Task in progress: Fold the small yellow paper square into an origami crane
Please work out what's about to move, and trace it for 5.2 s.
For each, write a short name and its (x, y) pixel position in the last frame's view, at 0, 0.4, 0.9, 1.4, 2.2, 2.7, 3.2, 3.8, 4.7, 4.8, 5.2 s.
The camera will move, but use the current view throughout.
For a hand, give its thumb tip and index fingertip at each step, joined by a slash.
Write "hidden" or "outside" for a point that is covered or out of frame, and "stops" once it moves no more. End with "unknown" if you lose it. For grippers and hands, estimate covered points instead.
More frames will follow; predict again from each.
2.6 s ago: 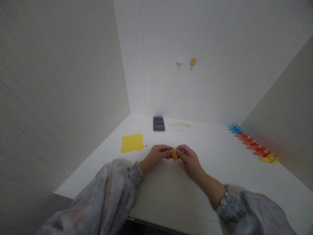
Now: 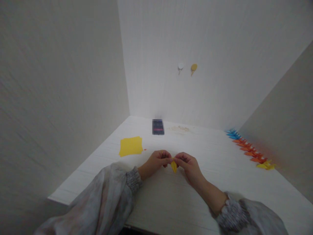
folded yellow origami paper: (174, 165) (174, 167) (171, 162) (172, 159) (171, 160) (172, 162) (172, 164) (174, 162) (175, 154) stops
left hand: (174, 159)/(172, 161) (173, 159)/(172, 163) (170, 155)/(169, 159) (171, 155)/(170, 155) (170, 155)/(169, 153) (170, 156)/(170, 155) (172, 159)/(172, 158) (173, 160)/(172, 157) (172, 157)/(167, 156) (172, 157)/(168, 156) (174, 160)/(171, 158)
right hand: (175, 159)/(175, 161) (174, 159)/(174, 161) (172, 162)/(172, 159) (175, 160)/(174, 154) (172, 170)/(172, 156) (173, 172)/(172, 160) (175, 166)/(174, 163) (179, 163)/(173, 160) (182, 157)/(179, 154) (180, 158)/(180, 154) (178, 159)/(179, 154)

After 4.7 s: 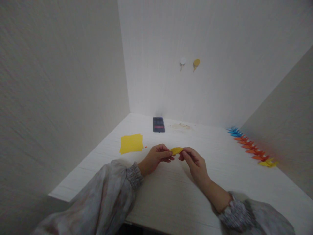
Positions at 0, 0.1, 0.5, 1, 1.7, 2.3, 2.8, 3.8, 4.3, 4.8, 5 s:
folded yellow origami paper: (177, 151) (177, 151) (177, 152) (175, 156) (174, 158) stops
left hand: (173, 153)/(168, 153) (173, 153)/(169, 153) (175, 157)/(172, 155) (175, 159)/(174, 155) (176, 161)/(175, 160) (176, 160)/(175, 161) (176, 159)/(174, 160) (176, 159)/(173, 159) stops
right hand: (183, 153)/(180, 151) (181, 155)/(181, 151) (179, 156)/(180, 150) (179, 156)/(178, 154) (180, 157)/(178, 154) (180, 157)/(177, 156) (180, 156)/(178, 155) (179, 157)/(178, 158) stops

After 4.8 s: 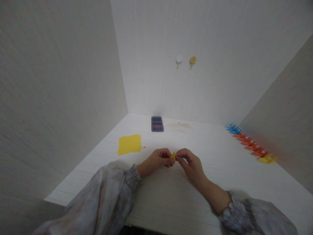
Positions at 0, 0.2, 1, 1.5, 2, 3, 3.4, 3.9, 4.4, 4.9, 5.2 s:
left hand: (175, 161)/(172, 159) (175, 161)/(173, 159) (174, 157)/(172, 155) (173, 158)/(172, 156) (173, 158)/(172, 157) (175, 158)/(172, 157) (173, 155)/(168, 154) (174, 158)/(170, 151) stops
right hand: (178, 157)/(178, 158) (178, 157)/(177, 158) (177, 156)/(176, 158) (176, 156)/(177, 160) (175, 157)/(175, 160) (176, 159)/(177, 162) (173, 160)/(177, 151) (175, 157)/(177, 153) (175, 156)/(177, 153) (174, 157)/(175, 153) (175, 157)/(175, 154)

